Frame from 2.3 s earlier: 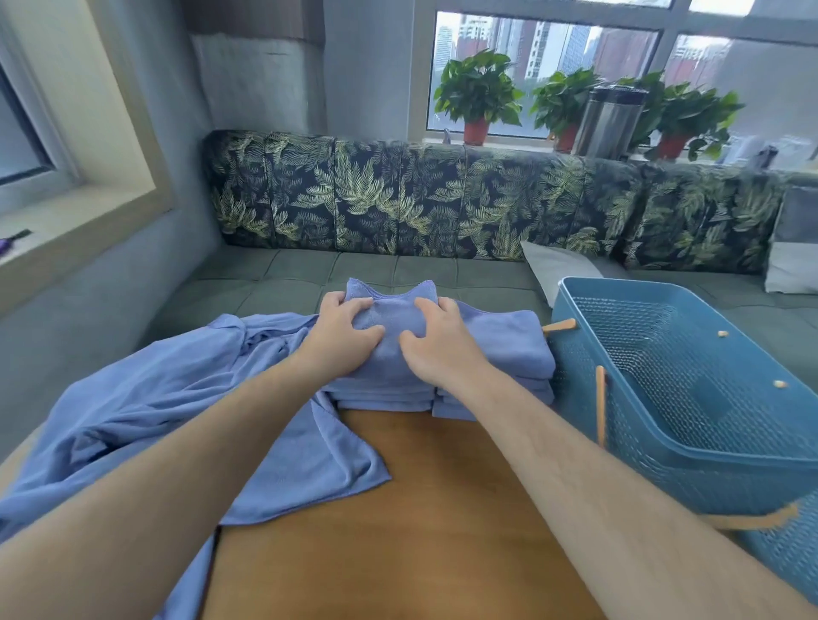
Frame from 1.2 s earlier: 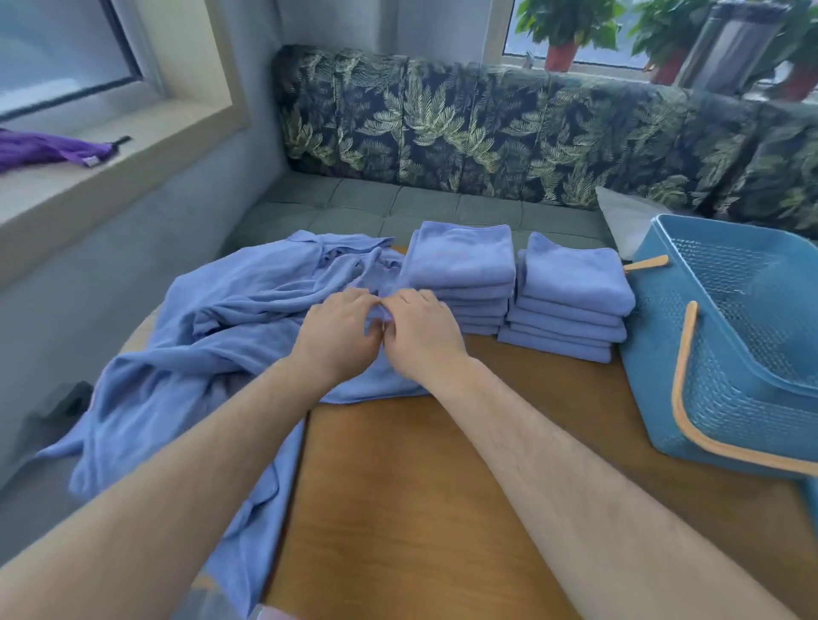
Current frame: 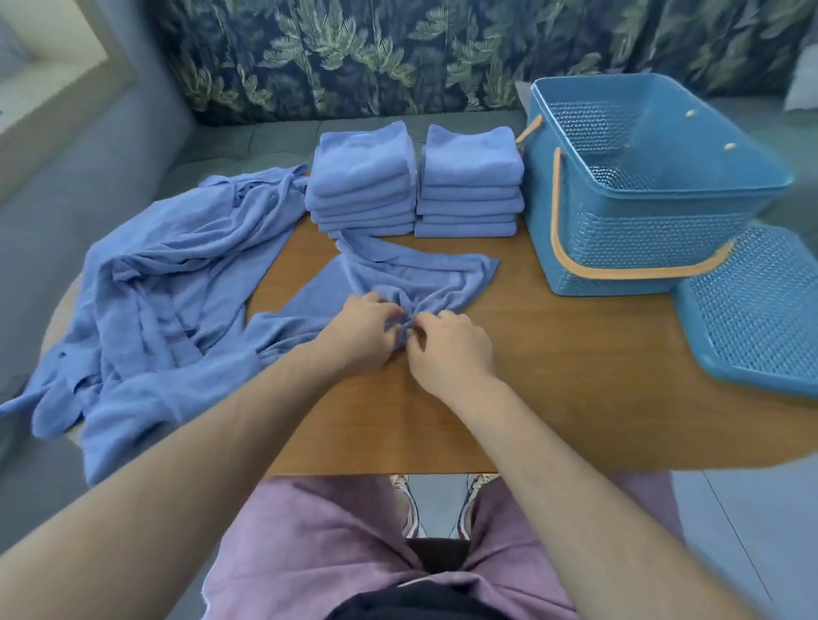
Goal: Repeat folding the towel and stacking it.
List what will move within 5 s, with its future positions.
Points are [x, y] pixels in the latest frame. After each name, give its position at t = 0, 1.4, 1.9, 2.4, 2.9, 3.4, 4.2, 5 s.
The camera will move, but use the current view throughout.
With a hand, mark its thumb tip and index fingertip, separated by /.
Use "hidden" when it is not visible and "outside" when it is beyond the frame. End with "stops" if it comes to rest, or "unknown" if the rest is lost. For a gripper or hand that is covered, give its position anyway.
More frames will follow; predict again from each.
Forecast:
blue towel: [371, 291] [388, 313] [413, 337] [411, 317] [420, 261] [404, 259] [397, 271] [411, 308]
left hand: [399, 323]/[402, 321] [360, 231]/[346, 239] [350, 272]/[340, 277] [300, 218]/[311, 229] [261, 149]/[248, 127] [217, 107]/[211, 79] [214, 169]/[203, 103] [208, 80]/[212, 84]
right hand: [414, 328]/[420, 329] [464, 247]/[452, 266] [477, 298]/[489, 313] [523, 262]/[522, 256] [573, 154]/[598, 151] [576, 143]/[598, 106] [579, 147]/[577, 99] [631, 72]/[624, 77]

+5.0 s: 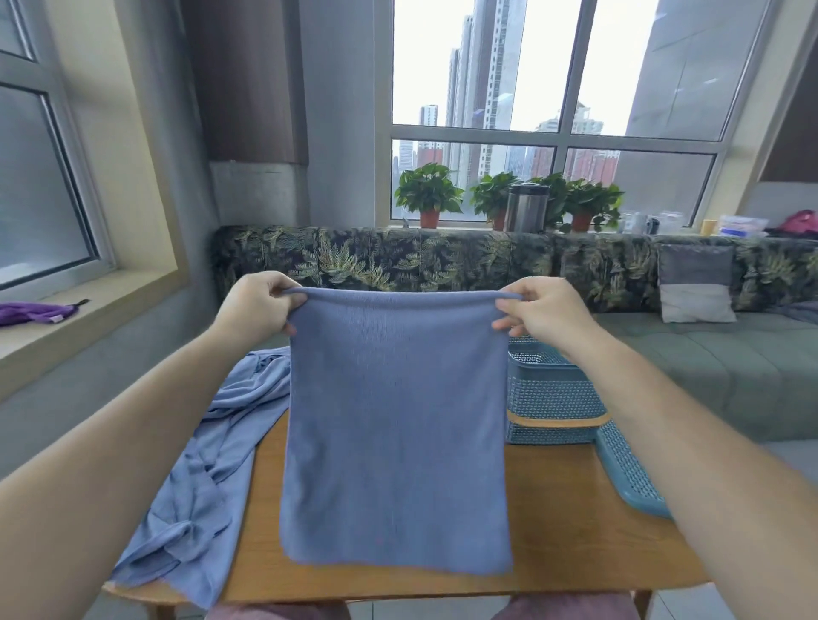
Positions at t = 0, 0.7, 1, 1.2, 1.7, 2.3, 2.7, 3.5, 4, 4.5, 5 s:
blue towel: [397, 424] [404, 445] [403, 459] [402, 472] [403, 479] [399, 513] [403, 547] [405, 545] [402, 545] [403, 549] [402, 536]
left hand: [299, 298]/[301, 300] [309, 448]/[309, 455] [312, 477]/[311, 491] [316, 468]/[310, 516] [387, 507]/[377, 469] [386, 492]/[379, 461] [374, 486]/[370, 484] [335, 455]/[332, 455] [329, 450]/[329, 449] [328, 452]/[331, 442] [322, 430]/[325, 433]
right hand: [504, 305]/[502, 306] [500, 455]/[496, 463] [496, 490]/[493, 503] [496, 486]/[501, 530] [426, 514]/[435, 475] [411, 499]/[420, 466] [440, 479]/[434, 471] [471, 469]/[463, 461] [466, 453]/[468, 450] [465, 456]/[463, 447] [472, 438]/[473, 438]

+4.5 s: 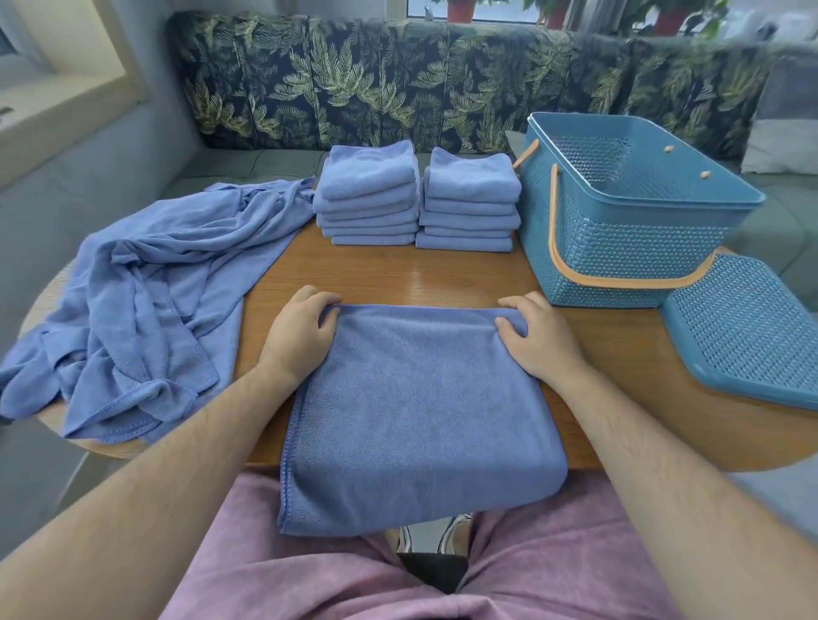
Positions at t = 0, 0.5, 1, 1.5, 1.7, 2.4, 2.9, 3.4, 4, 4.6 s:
blue towel: [422, 412] [422, 403] [410, 270] [424, 140] [434, 234] [427, 131] [417, 352] [413, 315] [418, 324] [418, 321]
left hand: [332, 307]/[336, 296] [322, 282]/[325, 285] [259, 92]/[259, 99] outside outside [252, 60]/[252, 70] [288, 326]/[286, 335] [320, 256]/[316, 263] [336, 280]/[319, 287] [335, 264]/[332, 257]
right hand: [500, 319]/[497, 307] [514, 298]/[516, 298] [580, 113]/[574, 132] outside outside [605, 100]/[598, 101] [555, 359]/[556, 359] [513, 265]/[509, 267] [374, 294]/[376, 275] [373, 295]/[377, 274]

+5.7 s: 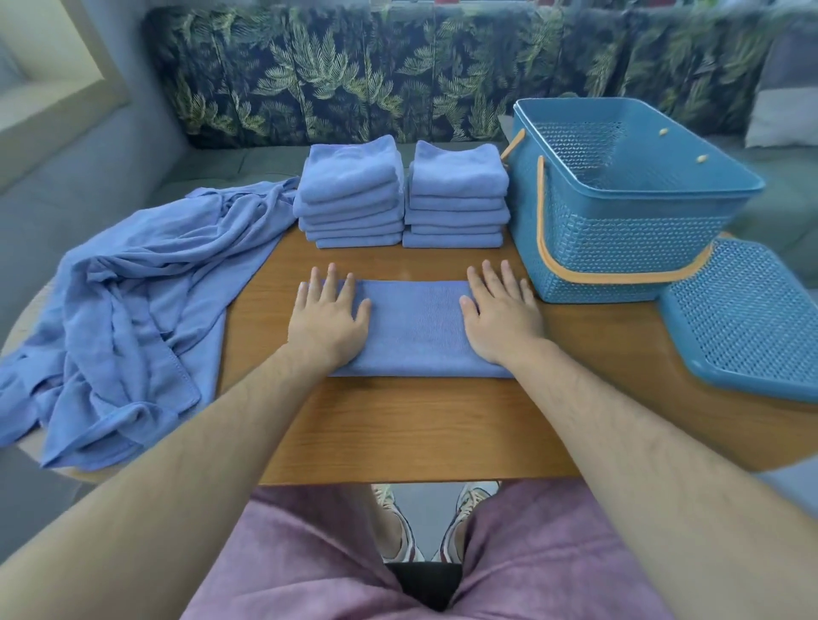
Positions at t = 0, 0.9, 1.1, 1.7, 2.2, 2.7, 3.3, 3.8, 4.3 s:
blue towel: [415, 329] [410, 335] [406, 343] [406, 354] [405, 365] [400, 333] [398, 333] [426, 157] [453, 155]
left hand: [365, 300]/[347, 274] [397, 368]/[396, 352] [375, 366]/[379, 354] [360, 446]/[361, 438] [325, 369]/[351, 384] [352, 296]/[351, 295] [372, 339]/[360, 316] [376, 155]/[392, 120] [418, 145]/[424, 144]
right hand: [467, 296]/[472, 267] [443, 359]/[471, 331] [427, 403]/[448, 363] [476, 429]/[459, 418] [482, 392]/[460, 381] [446, 301]/[423, 304] [424, 342]/[424, 321] [483, 151]/[467, 122] [486, 147]/[486, 129]

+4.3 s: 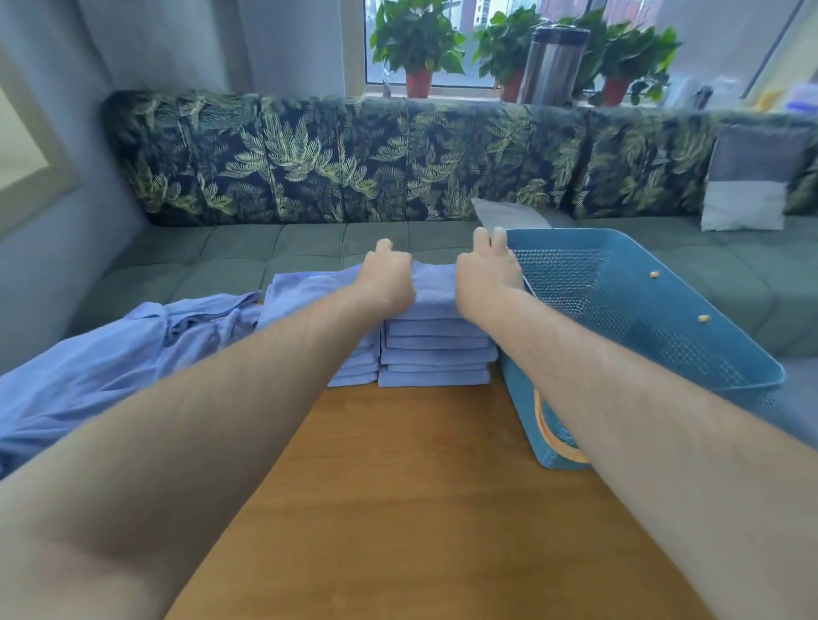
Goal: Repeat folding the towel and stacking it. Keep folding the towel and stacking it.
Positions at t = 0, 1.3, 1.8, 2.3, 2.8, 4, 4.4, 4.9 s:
blue towel: [134, 352] [134, 352] [200, 380] [290, 460] [358, 460] [352, 450] [339, 450] [353, 362]
left hand: [396, 279]/[402, 272] [14, 482]/[14, 424] [131, 477]/[128, 468] [278, 444]/[265, 466] [344, 400]/[340, 416] [255, 414]/[251, 427] [215, 393]/[202, 402] outside
right hand: [470, 286]/[469, 263] [108, 495]/[103, 464] [137, 415]/[143, 448] [318, 436]/[306, 416] [451, 426]/[461, 407] [465, 439]/[463, 429] [484, 474]/[484, 466] [642, 256]/[700, 234]

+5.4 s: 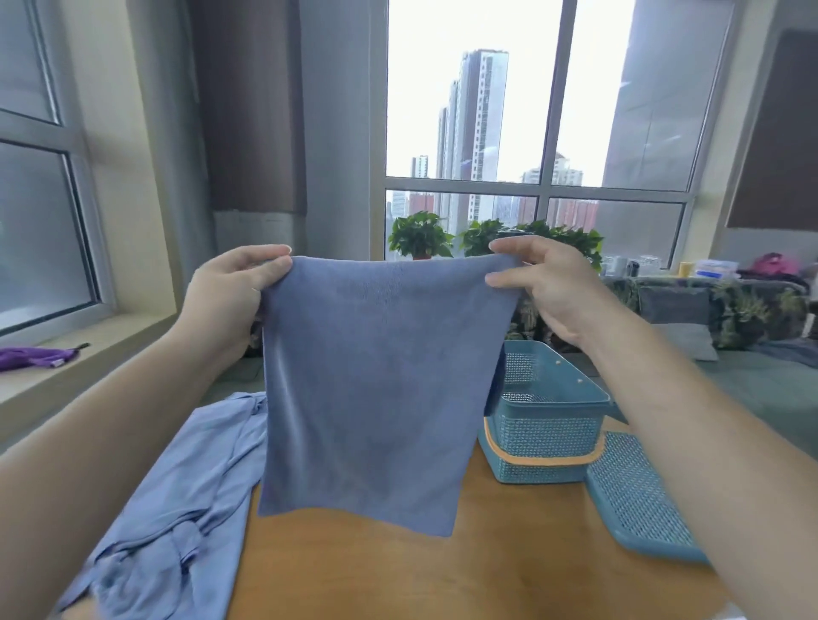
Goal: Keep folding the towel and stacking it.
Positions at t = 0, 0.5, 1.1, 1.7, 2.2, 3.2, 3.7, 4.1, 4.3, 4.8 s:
blue towel: [377, 384] [386, 436] [398, 432] [397, 510] [393, 520] [398, 585] [399, 582] [391, 574] [392, 584] [392, 585]
left hand: [292, 258]/[289, 250] [313, 297]/[304, 306] [317, 438]/[307, 448] [326, 517]/[309, 545] [401, 577]/[395, 532] [366, 490]/[366, 482] [345, 470]/[347, 475] [324, 473]/[325, 479] [323, 474]/[324, 476] [324, 487]/[325, 484]
right hand: [486, 283]/[489, 253] [479, 299]/[472, 301] [478, 417]/[473, 416] [464, 517]/[491, 552] [413, 589]/[423, 541] [433, 502]/[429, 485] [443, 504]/[448, 500] [446, 485]/[452, 489] [449, 490]/[455, 491] [454, 489]/[450, 485]

